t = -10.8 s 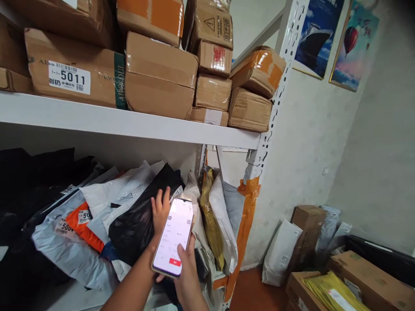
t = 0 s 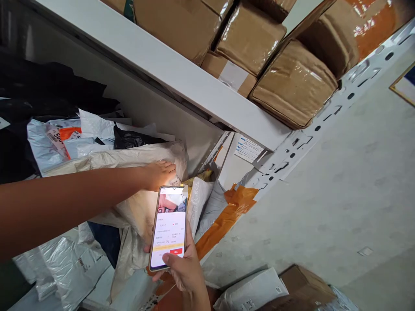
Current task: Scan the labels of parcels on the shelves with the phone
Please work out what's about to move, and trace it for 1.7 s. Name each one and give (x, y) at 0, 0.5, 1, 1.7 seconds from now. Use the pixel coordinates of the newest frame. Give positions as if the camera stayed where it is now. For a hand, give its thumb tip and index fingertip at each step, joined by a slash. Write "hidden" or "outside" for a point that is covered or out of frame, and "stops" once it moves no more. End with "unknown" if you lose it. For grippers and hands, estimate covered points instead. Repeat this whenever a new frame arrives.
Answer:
left hand: (167, 185)/(170, 179) (165, 184)/(171, 177) (167, 188)/(168, 186) (162, 185)/(159, 188)

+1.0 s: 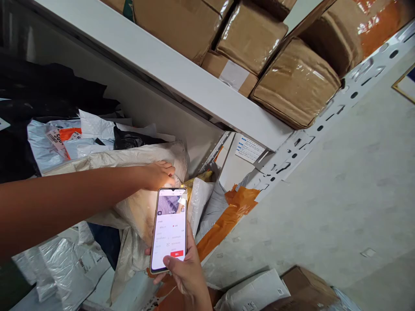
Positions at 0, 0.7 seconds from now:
left hand: (167, 188)/(168, 187) (162, 186)/(160, 189)

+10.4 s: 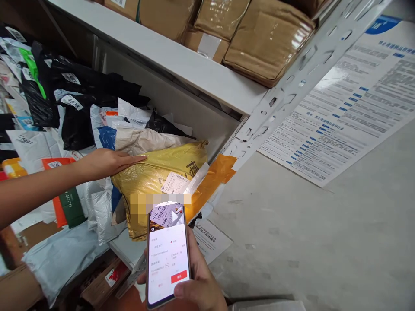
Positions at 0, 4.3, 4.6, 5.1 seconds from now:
smartphone: (167, 253) (169, 223) (172, 218) (178, 207)
yellow plastic parcel: (159, 181) (161, 157) stops
white plastic parcel: (196, 181) (159, 187) stops
left hand: (126, 160)/(142, 158) (139, 172)/(141, 171) (139, 170)/(137, 176) (140, 168)/(138, 176)
right hand: (176, 292)/(170, 224) (194, 223)/(155, 217) unknown

